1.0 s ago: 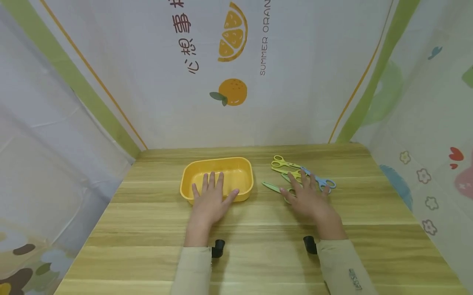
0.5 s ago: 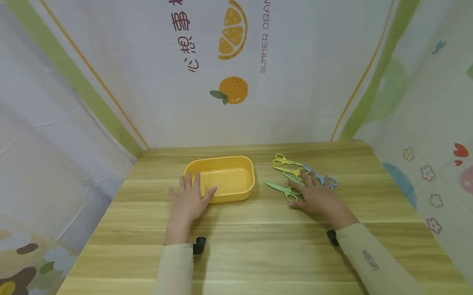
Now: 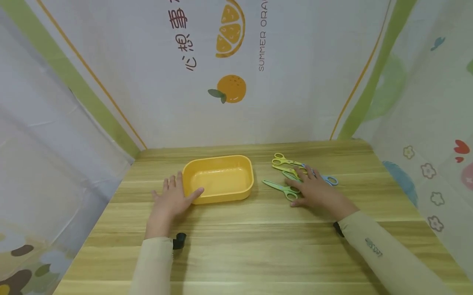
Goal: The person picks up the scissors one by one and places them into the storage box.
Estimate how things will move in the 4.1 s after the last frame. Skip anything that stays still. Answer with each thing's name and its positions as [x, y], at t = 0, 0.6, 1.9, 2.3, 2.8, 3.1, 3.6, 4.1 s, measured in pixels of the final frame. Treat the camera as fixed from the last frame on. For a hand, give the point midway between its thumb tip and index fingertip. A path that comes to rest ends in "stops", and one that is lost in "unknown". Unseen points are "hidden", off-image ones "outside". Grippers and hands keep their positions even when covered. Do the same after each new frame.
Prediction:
light green scissors: [282, 188] [282, 188] [282, 188] [283, 189] [284, 178] [282, 171] [274, 162] [255, 158]
right hand: [284, 193] [284, 194] [284, 196] [285, 196] [284, 186] [282, 179] [273, 171] [254, 167]

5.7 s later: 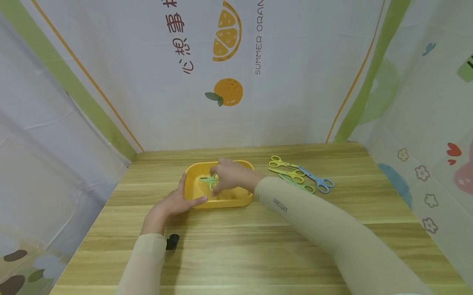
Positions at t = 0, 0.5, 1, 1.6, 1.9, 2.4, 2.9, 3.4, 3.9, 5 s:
light green scissors: [211, 180] [204, 181] [202, 184] [211, 192] stops
right hand: [208, 187] [203, 188] [201, 192] [209, 171] [220, 164] [247, 159] [276, 163] [306, 174] [320, 180] [319, 184]

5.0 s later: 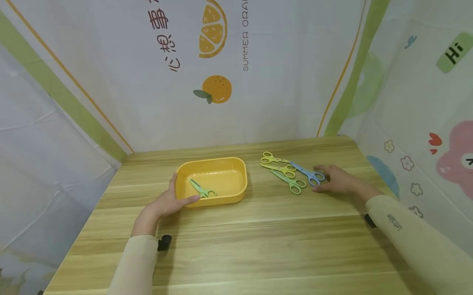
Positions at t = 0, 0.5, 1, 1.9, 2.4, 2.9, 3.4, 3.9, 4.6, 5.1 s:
blue scissors: [309, 174] [310, 174] [310, 174] [311, 169] [305, 164] [295, 161] [281, 155] [260, 157] [235, 170] [225, 176]
right hand: [309, 178] [310, 180] [310, 181] [311, 175] [307, 170] [295, 168] [283, 165] [263, 165] [238, 177] [226, 181]

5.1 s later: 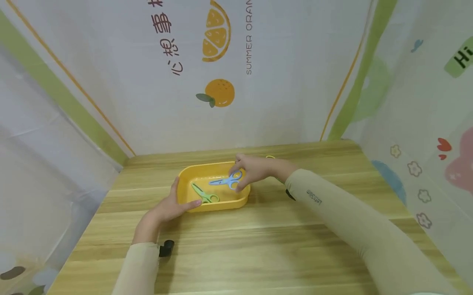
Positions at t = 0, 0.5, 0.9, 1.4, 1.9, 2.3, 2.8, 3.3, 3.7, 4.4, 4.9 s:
blue scissors: [228, 180] [229, 186] [227, 193] stops
right hand: [228, 186] [229, 191] [228, 195] [234, 180] [258, 175] [272, 176] [281, 183] [293, 197] stops

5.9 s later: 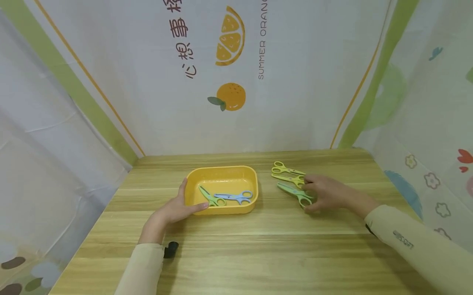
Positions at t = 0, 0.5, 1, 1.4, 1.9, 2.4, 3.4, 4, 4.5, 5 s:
green scissors: [297, 193] [293, 190] [287, 185] [282, 177] [268, 171] [252, 167] [230, 176] [228, 183] [223, 184] [220, 185]
right hand: [300, 200] [297, 198] [291, 193] [285, 186] [271, 180] [255, 176] [232, 182] [232, 189] [227, 191] [217, 183]

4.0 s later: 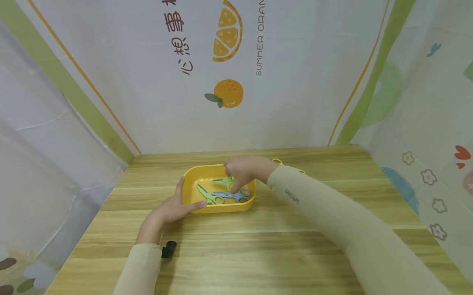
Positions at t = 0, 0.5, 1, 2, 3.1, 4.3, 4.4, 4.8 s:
right hand: [230, 187] [224, 189] [214, 181] [238, 167] [274, 173] [295, 183] stops

